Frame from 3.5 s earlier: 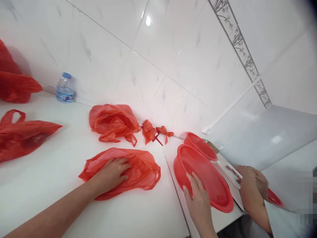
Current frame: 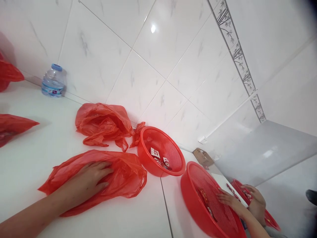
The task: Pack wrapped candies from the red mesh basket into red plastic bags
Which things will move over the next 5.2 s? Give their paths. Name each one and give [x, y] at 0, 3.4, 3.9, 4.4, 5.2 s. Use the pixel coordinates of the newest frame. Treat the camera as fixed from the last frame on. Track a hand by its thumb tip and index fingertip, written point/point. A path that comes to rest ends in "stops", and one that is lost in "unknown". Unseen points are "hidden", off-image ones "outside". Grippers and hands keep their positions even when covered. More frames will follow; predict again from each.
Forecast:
red plastic bag: [106, 178] hidden hidden hidden [92, 195]
handful of wrapped candies: [159, 158] [169, 189] [163, 190] [180, 183] [91, 189]
right hand: [223, 186]/[216, 185] [171, 190]/[169, 175] [164, 196]/[160, 185] [179, 182]/[178, 179] [101, 194]/[90, 171]

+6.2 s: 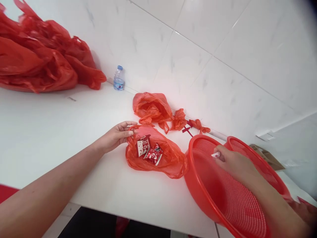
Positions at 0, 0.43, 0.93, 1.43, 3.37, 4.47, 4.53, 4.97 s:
red plastic bag: [155, 153] [152, 154] [153, 153] [164, 148] [160, 142] [163, 142] [164, 143] [161, 147]
red mesh basket: [225, 188] [225, 188] [228, 186] [229, 189] [228, 179] stops
handful of wrapped candies: [149, 150] [149, 150] [149, 150] hidden [150, 140] hidden hidden hidden
left hand: [133, 133]/[137, 124] [133, 133]/[136, 125] [132, 132]/[136, 123] [165, 116]/[167, 106] [138, 137]/[139, 121] [152, 128]/[157, 130] [155, 131]/[159, 131] [153, 133]/[155, 135]

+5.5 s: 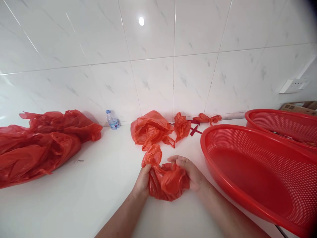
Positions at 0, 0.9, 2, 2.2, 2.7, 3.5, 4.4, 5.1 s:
red plastic bag: [166, 177] [174, 180] [171, 192] [172, 194] [171, 190] [171, 192] [180, 175] [164, 174]
left hand: [156, 162]/[157, 166] [175, 173]/[174, 163] [168, 166]/[168, 169] [169, 169]/[167, 169] [164, 170]/[160, 173] [165, 169]/[157, 176] [173, 181]/[168, 192] [153, 173]/[157, 170]
right hand: [177, 161]/[169, 160] [173, 156]/[173, 166] [172, 166]/[171, 164] [174, 166]/[171, 164] [174, 165]/[174, 165] [174, 167]/[170, 161] [193, 151]/[191, 149] [193, 149]/[191, 151]

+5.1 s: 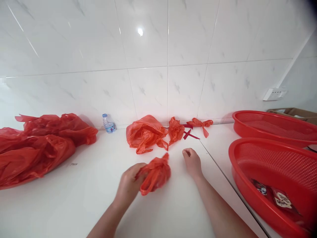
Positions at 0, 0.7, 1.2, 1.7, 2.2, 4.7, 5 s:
red plastic bag: [156, 174] [84, 184] stops
red plastic bag: [147, 136] [147, 136] [148, 139] [149, 143] [153, 145] [163, 165] [163, 163]
left hand: [145, 173]/[149, 171] [117, 175]/[112, 166] [139, 153]/[137, 150] [137, 152]/[135, 156] [140, 154]/[138, 154] [152, 167]/[155, 153] [151, 167]/[153, 153]
right hand: [184, 151]/[184, 153] [163, 159]/[161, 149] [163, 162]/[157, 161] [166, 165]/[158, 164] [164, 163]/[159, 162] unknown

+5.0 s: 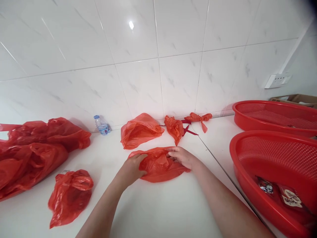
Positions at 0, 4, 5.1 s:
handful of wrapped candies: [280, 192] hidden [164, 168]
left hand: [146, 171]/[147, 155] [140, 161]/[138, 155] [140, 163]/[139, 157]

